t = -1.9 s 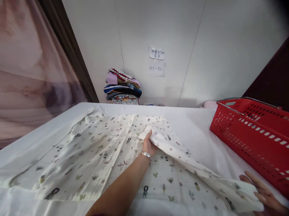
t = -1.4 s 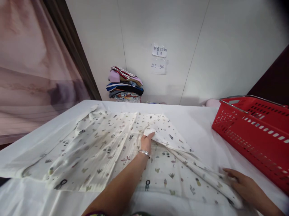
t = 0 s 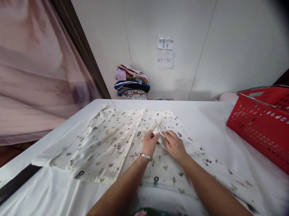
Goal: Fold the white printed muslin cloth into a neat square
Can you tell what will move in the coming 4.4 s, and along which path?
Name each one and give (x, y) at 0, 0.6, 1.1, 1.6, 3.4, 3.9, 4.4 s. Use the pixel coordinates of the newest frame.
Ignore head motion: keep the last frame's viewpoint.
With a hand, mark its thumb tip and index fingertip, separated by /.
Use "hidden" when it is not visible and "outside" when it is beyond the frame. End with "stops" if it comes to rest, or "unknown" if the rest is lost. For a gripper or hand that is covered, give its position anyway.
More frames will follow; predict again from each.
white printed muslin cloth: (135, 144) (133, 145) (133, 145) (134, 146) (150, 148) stops
left hand: (160, 134)/(159, 134) (159, 136)/(162, 136) (160, 137)/(163, 137) (167, 139)/(166, 133) (144, 126)/(146, 123) (140, 122)/(140, 122) (135, 120)/(133, 121)
right hand: (167, 138)/(161, 133) (162, 141)/(158, 134) stops

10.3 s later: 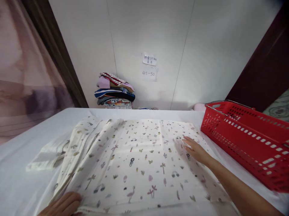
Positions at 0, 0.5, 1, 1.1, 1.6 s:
right hand: (184, 147)/(181, 140) (182, 126)/(184, 123) (177, 127)/(178, 125) (165, 134)/(163, 132) (100, 184)/(88, 178)

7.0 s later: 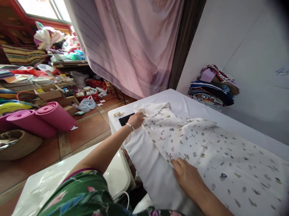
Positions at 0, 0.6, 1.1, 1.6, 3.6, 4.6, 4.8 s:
white printed muslin cloth: (210, 155) (211, 155) (209, 151) (213, 151) (199, 152) (201, 141) (198, 150)
left hand: (143, 119)/(146, 118) (143, 128)/(146, 129) (145, 121)/(147, 120) (158, 110)/(157, 105) unknown
right hand: (179, 169)/(174, 168) (174, 168)/(165, 159) (170, 170)/(160, 159) (176, 167)/(170, 163) (170, 120)/(173, 121) (169, 130)/(162, 122) (170, 125)/(165, 117)

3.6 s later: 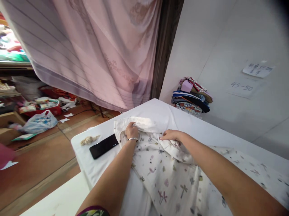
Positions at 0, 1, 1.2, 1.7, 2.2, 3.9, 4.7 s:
white printed muslin cloth: (199, 177) (200, 164) (199, 177) (199, 181) (195, 171) (224, 190) (257, 211)
right hand: (161, 139)/(164, 139) (162, 155)/(152, 145) (162, 148)/(155, 138) (170, 126)/(166, 118) (179, 107)/(178, 107) (185, 205)/(178, 192) (208, 190)/(193, 182)

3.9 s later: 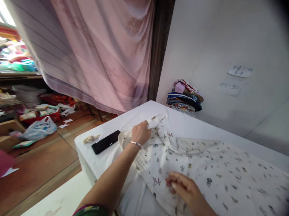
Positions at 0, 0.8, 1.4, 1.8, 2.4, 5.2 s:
white printed muslin cloth: (204, 169) (227, 181) (240, 192) (250, 198) (249, 197) (193, 162)
left hand: (148, 130)/(148, 127) (153, 171)/(162, 163) (182, 176)/(185, 174) (185, 186)/(187, 182) (188, 199)/(188, 192) unknown
right hand: (173, 182)/(167, 174) (192, 171)/(182, 167) (181, 186)/(179, 188) (187, 186)/(182, 184) (189, 189)/(180, 182) (206, 104)/(203, 102)

